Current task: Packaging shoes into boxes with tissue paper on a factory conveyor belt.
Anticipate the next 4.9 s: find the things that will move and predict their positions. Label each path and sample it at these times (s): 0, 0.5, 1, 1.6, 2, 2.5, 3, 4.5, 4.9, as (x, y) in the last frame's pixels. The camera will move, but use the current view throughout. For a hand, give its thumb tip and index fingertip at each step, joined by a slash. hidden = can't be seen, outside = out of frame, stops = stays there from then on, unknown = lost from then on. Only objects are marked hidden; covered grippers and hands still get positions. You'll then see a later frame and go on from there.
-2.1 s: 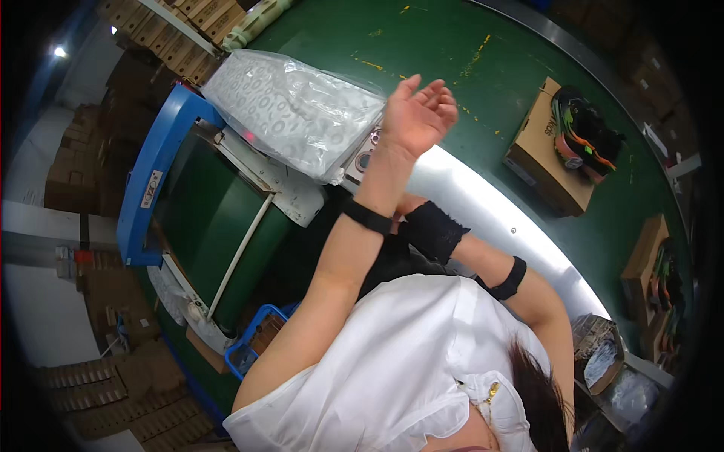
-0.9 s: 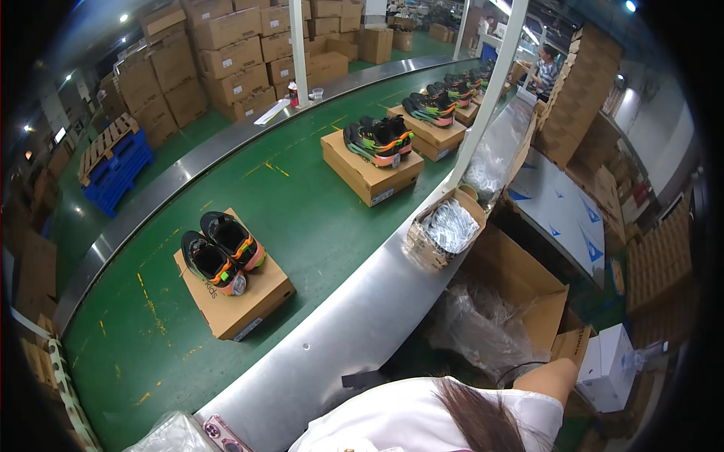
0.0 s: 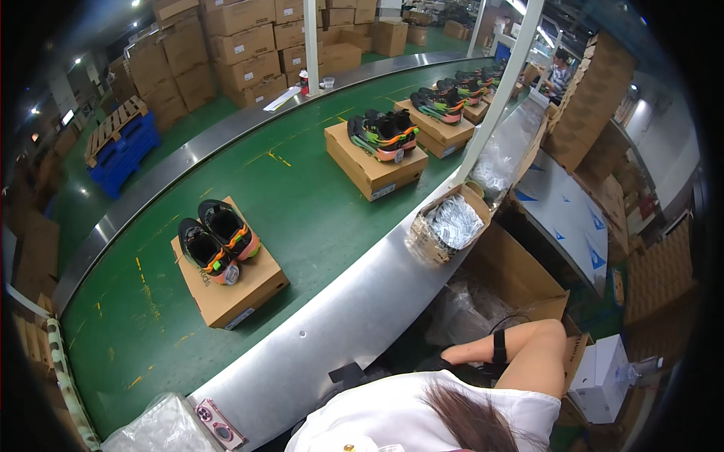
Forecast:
brown cardboard shoebox: (232, 281) (232, 281) (206, 297) (214, 295) (206, 328) stops
left hand: (300, 415)/(296, 417) (320, 432)/(313, 423) (179, 334)/(187, 336) (239, 297)/(234, 301) (212, 310)/(219, 314) (189, 315)/(198, 309) (218, 317)/(220, 318) (193, 322)/(203, 316) (220, 335)/(223, 335)

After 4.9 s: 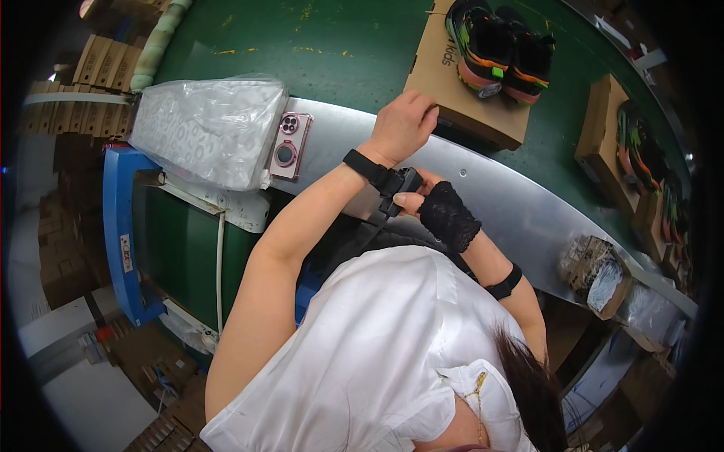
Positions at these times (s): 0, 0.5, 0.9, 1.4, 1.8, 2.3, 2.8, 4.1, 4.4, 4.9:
brown cardboard shoebox: (466, 90) (466, 90) (466, 90) (480, 25) (552, 58) (577, 75) (526, 97) (481, 59) (443, 58) (437, 63)
black sneaker with neon accents: (480, 47) (480, 47) (472, 33) (454, 147) (433, 217) stops
black sneaker with neon accents: (524, 56) (524, 56) (519, 37) (494, 98) (457, 179) stops
left hand: (426, 91)/(425, 93) (309, 60)/(319, 58) (382, 71)/(390, 76) (408, 67)/(402, 66) (518, 121)/(510, 84) (491, 125)/(518, 97) (415, 128)/(409, 109) (254, 135)/(239, 130) (239, 147)/(217, 138) (169, 164)/(175, 165)
right hand: (397, 199)/(395, 182) (471, 160)/(472, 145) (508, 58)/(521, 59) (522, 149)/(518, 128) (528, 186)/(544, 167) (557, 148)/(575, 126) (588, 207)/(585, 206) (422, 109)/(427, 84) (415, 130)/(406, 113) (414, 125)/(407, 114)

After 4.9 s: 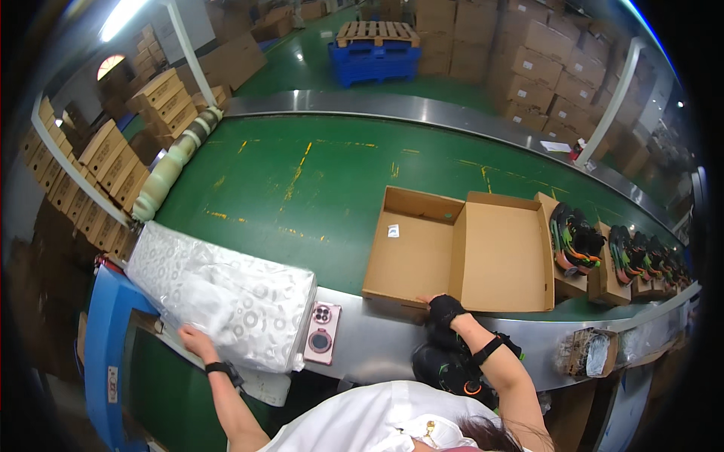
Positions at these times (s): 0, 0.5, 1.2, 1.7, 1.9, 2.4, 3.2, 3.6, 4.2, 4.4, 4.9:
brown cardboard shoebox: (447, 253) (447, 291) (447, 291) (447, 291) (447, 291) (447, 291) (447, 291) (447, 291) (447, 291) (447, 291) (430, 235)
black sneaker with neon accents: (452, 375) (452, 375) (452, 375) (452, 375) (451, 381) (451, 257) hidden hidden hidden hidden hidden
black sneaker with neon accents: (464, 342) (464, 342) (464, 342) (464, 342) (464, 342) (464, 342) (464, 342) (450, 337) (406, 242) (386, 234) (396, 247)
patterned white tissue paper sheet: (209, 299) (354, 261) (501, 243) (496, 248) (498, 250) (487, 231) (449, 220) (465, 216) (465, 216) (457, 229) (447, 238)
left hand: (185, 325)/(190, 328) (418, 257)/(415, 248) (345, 241)/(336, 256) (363, 263)/(361, 259) (364, 268)/(362, 267) (350, 255)/(344, 253) (410, 276)/(401, 269) (439, 348)/(450, 308) (410, 276)/(402, 253) (394, 238)/(395, 242) (394, 254)/(396, 258)
right hand: (428, 307)/(420, 297) (423, 279)/(429, 259) (588, 288)/(583, 293) (478, 398)/(492, 375) (466, 413)/(483, 378) (477, 266)/(484, 258) (496, 315)/(511, 299) (464, 332)/(484, 298) (455, 261)/(461, 240) (452, 298)/(465, 282) (443, 300)/(450, 288)

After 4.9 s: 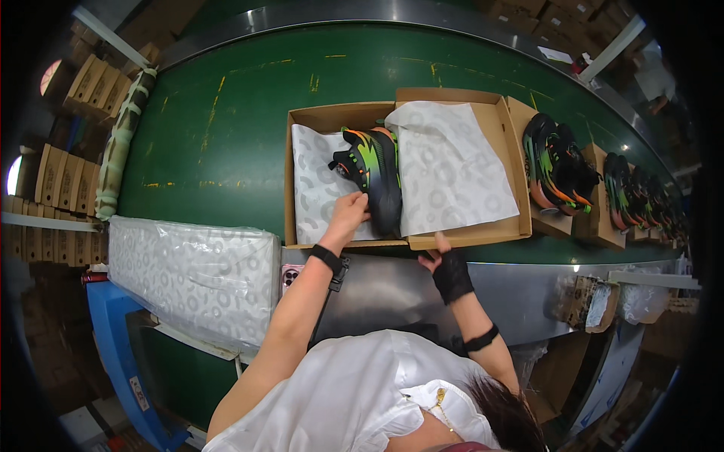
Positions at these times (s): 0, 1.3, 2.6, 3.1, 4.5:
brown cardboard shoebox: (407, 172) (196, 221) outside hidden hidden
brown cardboard shoebox: (545, 198) (545, 198) (545, 198) (535, 190) (577, 212)
black sneaker with neon accents: (575, 165) (575, 165) (500, 289) (531, 304) (531, 304)
left hand: (365, 195)/(370, 198) (176, 290)/(188, 264) (471, 294)/(457, 272) (484, 267)/(477, 239) (503, 258)/(520, 233)
right hand: (428, 250)/(437, 233) (529, 199)/(545, 183) (499, 253)/(495, 241) (513, 254)/(539, 230) (520, 239)/(527, 211)

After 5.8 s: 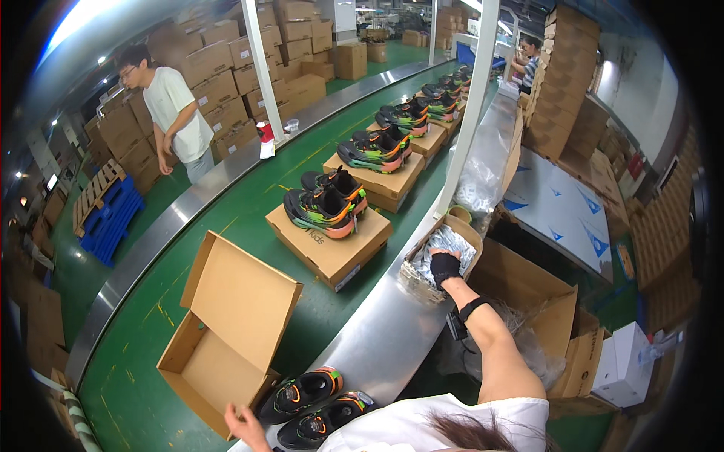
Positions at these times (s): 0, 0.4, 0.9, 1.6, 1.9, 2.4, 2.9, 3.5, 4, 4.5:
brown cardboard shoebox: (228, 333) (220, 346) (221, 351) (213, 341) (225, 345) (169, 430) stops
black sneaker with neon accents: (324, 423) (324, 423) (324, 423) (324, 423) (324, 423) (324, 423) (324, 423) (328, 429) (192, 387) hidden
small white desiccant packet: hidden (278, 301) (207, 346) (207, 346) (207, 346) (207, 346) (207, 346) (207, 346) hidden hidden
patterned white tissue paper sheet: hidden hidden hidden hidden outside (200, 397) (213, 355) (207, 349) (180, 359) (187, 380)
left hand: (240, 409)/(230, 405) outside outside outside outside (195, 428)/(176, 423) (193, 438)/(187, 451) (207, 431)/(208, 427) (186, 443)/(191, 447) (207, 413)/(198, 407)
right hand: (430, 256)/(433, 253) (269, 312)/(263, 301) (255, 418)/(250, 415) (256, 405)/(256, 403) (259, 418)/(253, 413) (215, 337)/(229, 331) (277, 260)/(307, 254) (346, 440)/(340, 428) (197, 402)/(201, 397) (232, 350)/(228, 338)

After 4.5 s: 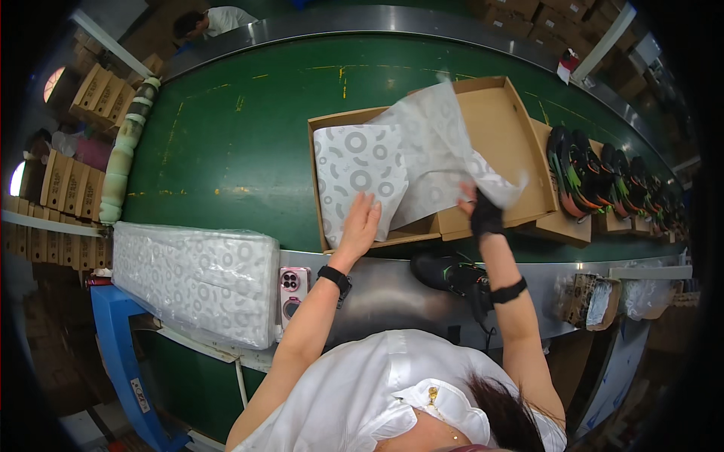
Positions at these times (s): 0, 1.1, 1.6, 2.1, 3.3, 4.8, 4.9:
brown cardboard shoebox: (436, 169) (426, 183) (420, 165) (419, 154) (403, 213) (224, 412) (224, 412)
black sneaker with neon accents: (455, 278) (362, 187) (369, 164) (406, 219) hidden hidden hidden
patterned white tissue paper sheet: (402, 164) (448, 144) (416, 168) (360, 175) hidden hidden hidden
left hand: (378, 210)/(365, 192) (372, 207)/(369, 197) (368, 194)/(370, 198) (313, 219)/(312, 223) (353, 235)/(352, 228) (230, 346)/(241, 322) (253, 331)/(263, 309)
right hand: (472, 188)/(475, 174) (514, 190)/(523, 185) (423, 249)/(409, 239) (447, 220)/(455, 204) (451, 276)/(437, 265) (550, 200)/(556, 186) (551, 202)/(557, 190)

